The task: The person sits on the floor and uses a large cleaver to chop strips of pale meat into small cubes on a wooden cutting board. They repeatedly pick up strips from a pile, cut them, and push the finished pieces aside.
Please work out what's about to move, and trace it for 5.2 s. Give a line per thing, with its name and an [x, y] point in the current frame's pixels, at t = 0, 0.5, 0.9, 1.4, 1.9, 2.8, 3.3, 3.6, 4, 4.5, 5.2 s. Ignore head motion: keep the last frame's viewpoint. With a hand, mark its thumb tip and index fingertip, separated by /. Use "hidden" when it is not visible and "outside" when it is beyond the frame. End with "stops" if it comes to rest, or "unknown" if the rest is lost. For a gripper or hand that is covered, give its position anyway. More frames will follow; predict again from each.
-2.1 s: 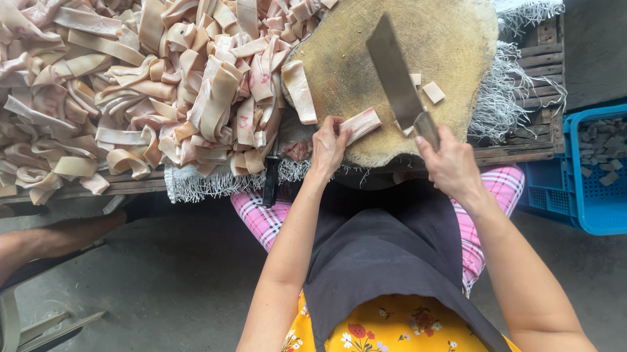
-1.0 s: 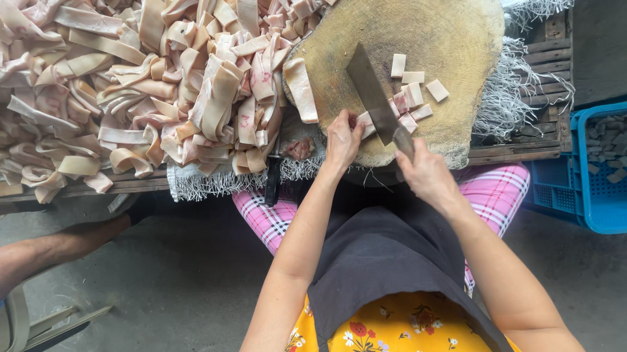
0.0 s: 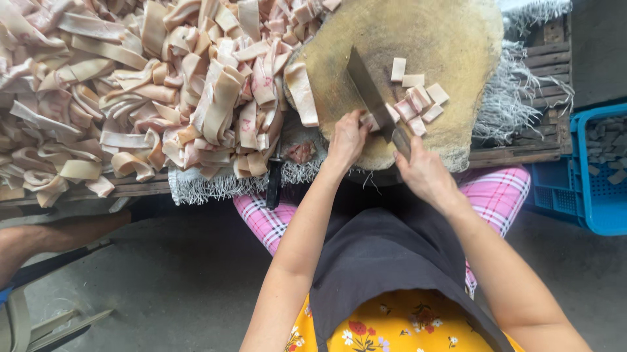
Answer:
large steel cleaver: [374, 100] [405, 82] [476, 75] [468, 85] [463, 84] [471, 82] [447, 84] [411, 71] [390, 109] [375, 110] [375, 110]
wide pale meat strip: [302, 94] [302, 94] [302, 94] [302, 94] [302, 94] [305, 87] [364, 135] [359, 141] [350, 144] [359, 138] [359, 134]
small pale meat chunk: hidden hidden [399, 69] [404, 67] [403, 67] [383, 89] stops
left hand: [368, 127]/[362, 111] [304, 111]/[284, 99] [356, 92]/[350, 72] [394, 71]/[392, 73] [385, 74]/[383, 72] [318, 98]/[309, 99] [341, 137]/[334, 134] [336, 146]/[330, 145] [329, 147]/[324, 144] [344, 141]/[339, 138] [348, 136]/[342, 133]
right hand: [394, 149]/[410, 139] [419, 150]/[427, 148] [465, 142]/[477, 142] [460, 144]/[475, 145] [457, 144]/[473, 142] [455, 147]/[468, 148] [449, 149]/[457, 149] [418, 155]/[433, 147] [416, 157]/[422, 158] [396, 162]/[409, 151] [398, 160]/[412, 155]

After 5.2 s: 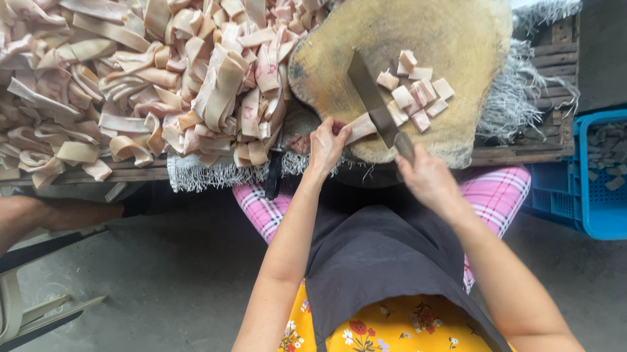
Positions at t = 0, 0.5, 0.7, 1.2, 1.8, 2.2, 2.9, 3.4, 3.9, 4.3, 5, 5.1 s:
large steel cleaver: [376, 103] [373, 100] [384, 101] [365, 103] [364, 139] [409, 97] [407, 95] [410, 96] [404, 92] [400, 75] [400, 88] [409, 67]
long whitish meat strip: hidden hidden hidden hidden hidden hidden hidden [227, 101] [337, 92] [350, 117] [347, 125] [351, 124]
long beige meat strip: [224, 91] [224, 91] [224, 91] [224, 91] [224, 91] [226, 84] [250, 92] [256, 94] stops
left hand: [348, 128]/[342, 125] [355, 125]/[351, 122] [354, 125]/[351, 123] [359, 126]/[354, 120] [272, 127]/[261, 114] [225, 112]/[207, 92] [254, 132]/[253, 100] [233, 94]/[233, 93] [314, 96]/[321, 94] [319, 132]/[316, 126] [314, 133]/[313, 130] [316, 135]/[316, 132]
right hand: [397, 153]/[412, 150] [392, 156]/[408, 146] [408, 158]/[417, 153] [387, 158]/[404, 153] [402, 188]/[410, 172] [426, 153]/[442, 146] [422, 153]/[441, 147] [424, 154]/[442, 147] [421, 146]/[435, 144] [418, 132]/[431, 129] [419, 133]/[423, 134] [427, 126]/[438, 124]

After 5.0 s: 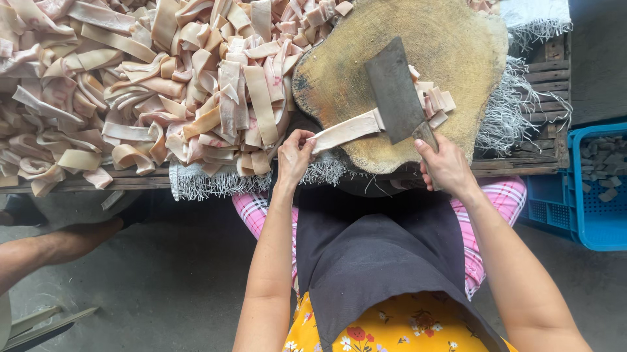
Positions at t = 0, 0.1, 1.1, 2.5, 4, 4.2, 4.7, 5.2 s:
large steel cleaver: [398, 96] [406, 75] [435, 63] [379, 99] [394, 88] [381, 138] [422, 115] [416, 108]
long whitish meat strip: [346, 131] [350, 131] [366, 128] [370, 135] hidden hidden hidden hidden
long beige meat strip: [261, 104] [261, 104] [261, 104] [261, 104] [261, 104] [261, 104] [255, 99] [374, 129]
left hand: [313, 139]/[312, 136] [315, 141]/[315, 138] [337, 136]/[338, 131] [351, 139]/[349, 133] [350, 132]/[343, 119] [283, 126]/[264, 114] [261, 110]/[263, 103] [359, 139]/[361, 136]
right hand: [416, 140]/[420, 141] [424, 133]/[434, 131] [447, 136]/[461, 125] [397, 160]/[413, 153] [414, 159]/[422, 152] [418, 193]/[427, 179] [440, 165]/[456, 161] [429, 164]/[442, 163]

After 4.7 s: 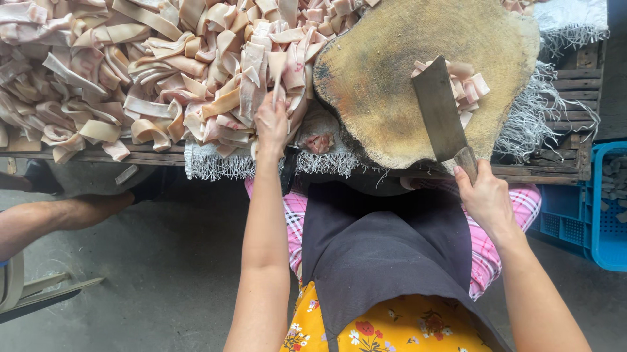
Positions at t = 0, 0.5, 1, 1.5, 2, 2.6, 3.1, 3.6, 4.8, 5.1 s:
large steel cleaver: [442, 115] [437, 107] [437, 72] [465, 67] [454, 70] [443, 71] [430, 84] [401, 110] [445, 111] [440, 109]
long beige meat strip: [277, 86] [394, 124] [391, 135] [392, 133] [387, 137] [387, 138] [391, 133] [388, 134] hidden hidden
pale pink meat strip: [251, 82] [251, 82] [251, 82] [251, 82] [251, 82] [251, 82] [251, 82] [251, 82] [265, 80] [399, 116]
left hand: [278, 99]/[280, 93] [376, 135]/[378, 132] [363, 140]/[358, 139] [368, 138]/[365, 136] [370, 139]/[365, 136] [367, 141]/[363, 137] [379, 133]/[379, 128] [379, 131]/[376, 129] [279, 86]/[274, 79] [380, 125]/[375, 123]
right hand: [457, 167]/[473, 164] [446, 165]/[459, 166] [443, 159]/[457, 148] [461, 148]/[472, 145] [455, 148]/[467, 143] [443, 151]/[455, 147] [443, 146]/[455, 143] [424, 165]/[434, 166] [454, 166]/[471, 171] [451, 166]/[466, 165]

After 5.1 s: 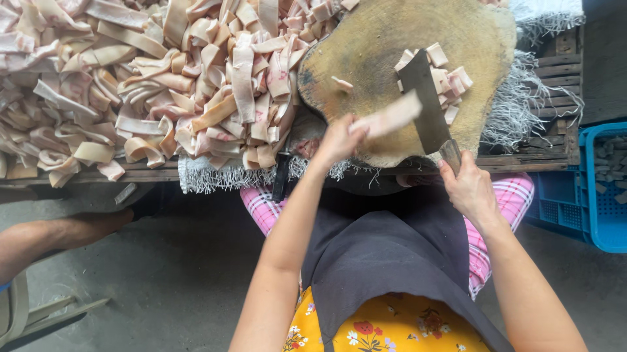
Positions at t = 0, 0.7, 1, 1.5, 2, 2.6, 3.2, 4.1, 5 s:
large steel cleaver: [427, 108] [414, 75] [417, 96] [404, 109] [394, 114] [390, 116] [381, 119] [424, 53] [415, 105]
pale pink meat strip: [386, 117] [373, 138] [370, 140] [372, 140] [375, 140] [373, 140] [370, 142] hidden hidden
long pale meat strip: [243, 80] [243, 80] [243, 80] [243, 80] [243, 80] [243, 80] [243, 80] [247, 76] [371, 134]
small triangular meat scrap: [342, 83] [391, 32] stops
left hand: [370, 126]/[365, 125] [345, 149]/[341, 143] [348, 145]/[345, 140] [357, 146]/[354, 141] [362, 144]/[360, 138] [365, 141]/[361, 136] [374, 147]/[366, 136] [260, 105]/[235, 96] [341, 142]/[337, 139]
right hand: [441, 163]/[457, 161] [426, 151]/[440, 147] [433, 152]/[446, 147] [424, 159]/[439, 155] [414, 165]/[429, 161] [414, 168]/[426, 163] [407, 170]/[418, 164] [438, 121]/[450, 116] [437, 158]/[448, 150]

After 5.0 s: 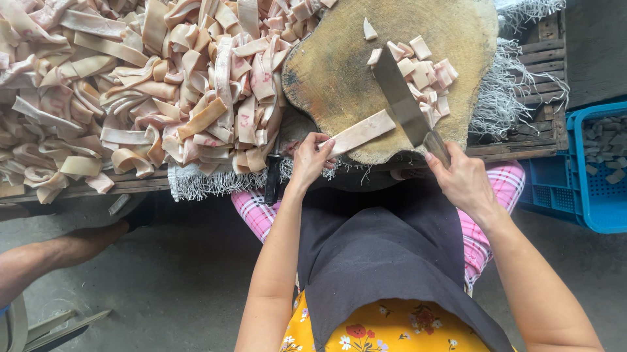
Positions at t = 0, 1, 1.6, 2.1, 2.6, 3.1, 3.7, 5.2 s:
large steel cleaver: [404, 101] [381, 113] [380, 111] [371, 119] [365, 116] [373, 76] [377, 132] [406, 104]
pink meat strip with red marks: [246, 120] [246, 120] [246, 120] [246, 120] [246, 120] [246, 120] [246, 120] [361, 131]
left hand: [332, 142]/[328, 139] [335, 142]/[332, 139] [344, 141]/[339, 137] [349, 136]/[347, 133] [354, 135]/[352, 131] [350, 128]/[347, 120] [301, 139]/[298, 130] [334, 145]/[331, 142]
right hand: [428, 154]/[440, 145] [405, 161]/[419, 149] [404, 161]/[420, 154] [398, 166]/[413, 161] [390, 167]/[404, 156] [399, 159]/[414, 150] [413, 185]/[422, 170] [429, 157]/[440, 152]

